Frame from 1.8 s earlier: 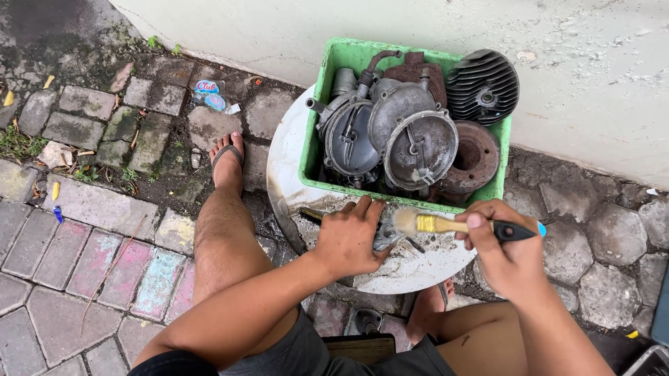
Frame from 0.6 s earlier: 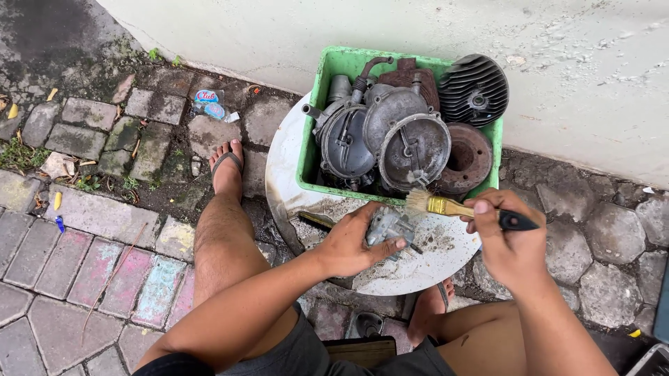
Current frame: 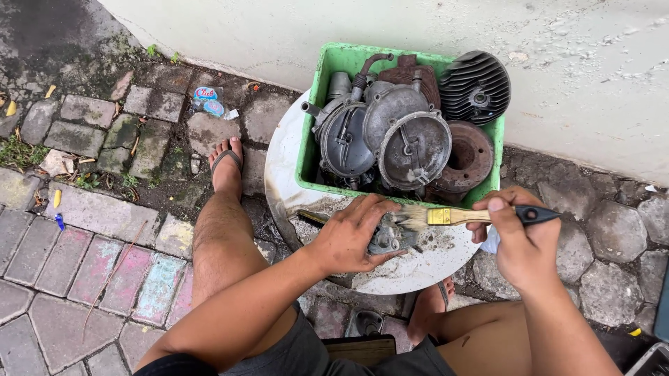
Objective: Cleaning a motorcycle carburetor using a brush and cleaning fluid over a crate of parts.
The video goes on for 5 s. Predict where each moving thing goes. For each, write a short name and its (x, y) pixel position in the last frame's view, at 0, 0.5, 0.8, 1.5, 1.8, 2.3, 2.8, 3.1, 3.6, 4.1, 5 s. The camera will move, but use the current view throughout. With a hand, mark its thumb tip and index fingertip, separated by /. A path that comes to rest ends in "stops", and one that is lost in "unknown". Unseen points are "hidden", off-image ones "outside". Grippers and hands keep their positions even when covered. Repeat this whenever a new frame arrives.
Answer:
gray metal carburetor: (389, 236) (384, 219) (378, 220) (373, 208) (374, 207) (379, 220) (378, 225) (381, 227) (378, 227) (376, 222) (370, 220)
paintbrush with black-tipped wooden handle: (473, 216) (478, 219) (475, 218) (450, 227) (459, 220) (467, 221) (466, 221) (462, 223) (459, 221) (440, 233) (451, 206)
left hand: (402, 252)/(397, 207) (397, 233)/(385, 195) (397, 228)/(385, 198) (369, 195)/(348, 192) (372, 188)/(371, 191) (368, 199)/(394, 208) (374, 208)/(391, 218) (373, 221)/(385, 211) (368, 211)/(386, 210) (361, 199)/(388, 211) (358, 194)/(374, 211)
right hand: (493, 203)/(484, 211) (498, 213)/(491, 222) (497, 215)/(486, 213) (467, 226)/(455, 227) (474, 218)/(460, 220) (480, 215)/(470, 222) (482, 215)/(465, 217) (472, 222)/(457, 221) (468, 219)/(456, 220) (445, 243)/(437, 236) (475, 196)/(452, 200)

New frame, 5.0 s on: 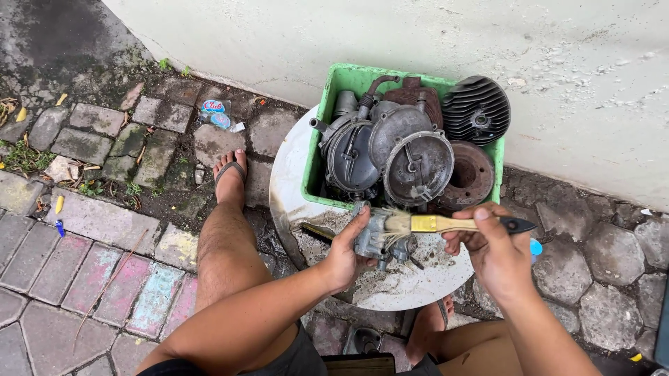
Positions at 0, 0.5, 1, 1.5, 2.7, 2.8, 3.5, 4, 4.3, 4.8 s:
paintbrush with black-tipped wooden handle: (458, 223) (458, 230) (451, 239) (462, 230) (447, 246) (444, 246) (456, 240) (455, 237) (468, 231) (459, 243)
left hand: (367, 208)/(381, 226) (359, 213)/(385, 218) (369, 232)/(369, 202) (372, 207)/(380, 224) (367, 215)/(380, 208) (366, 213)/(385, 211) (370, 215)/(394, 237) (370, 217)/(391, 236) (367, 212)/(390, 223) (366, 211)/(396, 225)
right hand: (481, 215)/(458, 217) (476, 231)/(457, 228) (458, 244)/(445, 236) (482, 226)/(457, 227) (455, 255)/(449, 247) (450, 259)/(445, 252) (466, 241)/(448, 235) (464, 231)/(445, 229) (483, 224)/(465, 225) (470, 244)/(455, 243)

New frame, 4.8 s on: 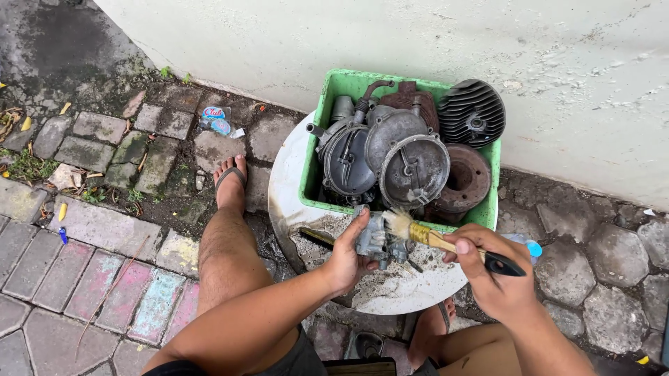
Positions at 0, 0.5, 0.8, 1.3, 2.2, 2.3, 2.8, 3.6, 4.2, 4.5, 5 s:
gray metal carburetor: (377, 238) (378, 241) (377, 241) (368, 230) (362, 233) (361, 233) (363, 234) (363, 234) (374, 238) (375, 233) (367, 226)
paintbrush with black-tipped wooden handle: (451, 244) (438, 248) (448, 242) (458, 234) (443, 240) (441, 238) (445, 237) (436, 251) (469, 228) (464, 232) (445, 237)
left hand: (360, 214)/(391, 227) (363, 218)/(387, 234) (364, 220)/(390, 233) (373, 235)/(373, 215) (363, 214)/(370, 214) (364, 216)/(374, 211) (366, 216)/(377, 214) (364, 217)/(372, 214) (366, 216)/(382, 216) (360, 210)/(379, 213) (351, 201)/(373, 203)
right hand: (461, 246)/(447, 245) (445, 251)/(429, 245) (455, 242)/(442, 237) (472, 227)/(451, 231) (454, 233)/(437, 232) (448, 233)/(430, 233) (454, 230)/(435, 228) (439, 251)/(420, 247) (482, 227)/(464, 224) (476, 233)/(460, 231) (461, 238)/(447, 237)

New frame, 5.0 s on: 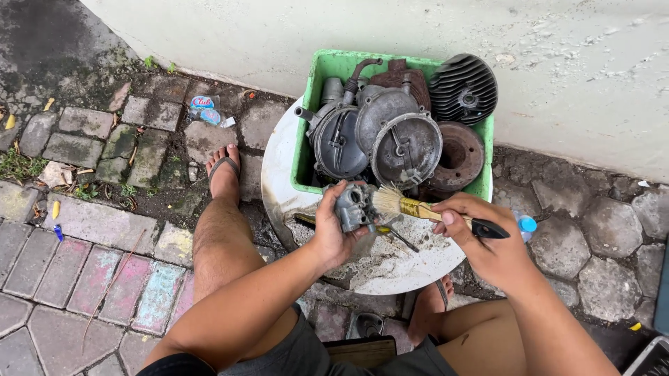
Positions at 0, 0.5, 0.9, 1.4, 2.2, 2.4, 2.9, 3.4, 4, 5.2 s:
gray metal carburetor: (359, 207) (343, 221) (358, 239) (366, 237) (355, 212) (355, 197) (352, 193) (361, 200) (359, 201) (366, 206)
paintbrush with black-tipped wooden handle: (439, 215) (371, 257) (386, 258) stops
long metal screw with spring: (405, 240) (405, 240) (405, 240) (399, 239) (424, 211) (413, 194) (411, 194) (404, 205) stops
left hand: (341, 182)/(365, 184) (328, 197)/(348, 197) (347, 217)/(364, 217) (357, 215)/(369, 216) (333, 188)/(361, 186) (334, 174)/(361, 170) (331, 173)/(359, 169) (343, 179)/(366, 175) (341, 179)/(365, 177) (347, 182)/(373, 181)
right hand: (451, 212)/(437, 212) (390, 303)/(375, 274) (405, 301)/(393, 257) (410, 257)/(411, 250) (432, 218)/(432, 209) (428, 200)/(426, 185) (425, 201)/(425, 188) (408, 213)/(421, 205) (425, 206)/(411, 197) (429, 205)/(423, 200)

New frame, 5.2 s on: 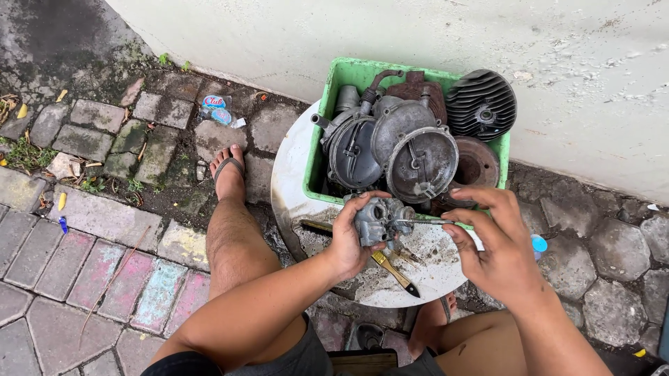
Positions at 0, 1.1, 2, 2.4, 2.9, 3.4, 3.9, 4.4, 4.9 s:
long metal screw with spring: (423, 221) (405, 224) (405, 234) (405, 229) (396, 232) (399, 228) (403, 227) (421, 227) (422, 231)
left hand: (363, 195)/(389, 195) (371, 198)/(392, 196) (373, 204)/(393, 204) (374, 200)/(392, 198) (370, 202)/(384, 200) (369, 201)/(388, 201) (367, 201)/(371, 189) (399, 238)/(372, 189) (397, 243)/(373, 190)
right hand: (449, 224)/(444, 219) (425, 224)/(433, 233) (426, 242)/(432, 236) (416, 237)/(421, 217) (410, 223)/(433, 250) (416, 229)/(415, 227) (417, 218)/(422, 244) (435, 221)/(435, 243) (431, 235)/(428, 247)

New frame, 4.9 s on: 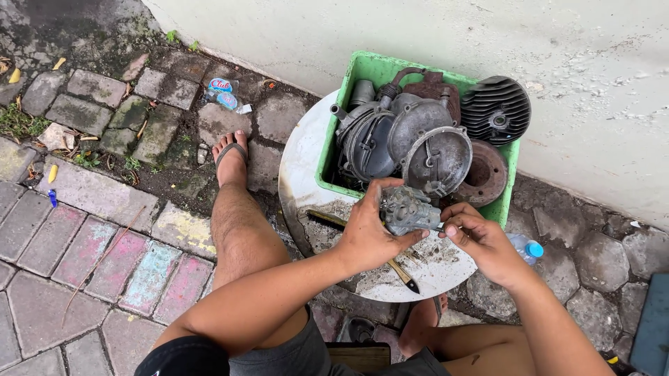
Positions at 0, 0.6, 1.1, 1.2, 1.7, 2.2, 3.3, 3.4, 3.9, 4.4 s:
gray metal carburetor: (408, 211) (413, 210) (417, 208) (417, 208) (439, 224) (405, 235) (404, 221) (400, 220) (394, 208) (399, 214)
long metal screw with spring: (441, 225) (448, 222) (453, 224) (450, 227) (471, 229) (429, 237) (426, 222) (422, 221) (435, 213) (418, 214)
left hand: (423, 233)/(401, 180) (422, 208)/(408, 199) (438, 220)/(421, 194) (455, 225)/(414, 183) (473, 231)/(439, 218) (425, 223)/(407, 226) (417, 189)/(407, 215) (412, 189)/(399, 213) (406, 184)/(381, 185) (410, 184)/(396, 208)
right hand: (450, 229)/(445, 241) (463, 226)/(461, 217) (471, 216)/(465, 244) (470, 219)/(464, 250) (479, 229)/(480, 231) (448, 235)/(442, 234) (438, 222)/(437, 221) (432, 220)/(436, 225) (431, 216)/(437, 205) (425, 209)/(432, 215)

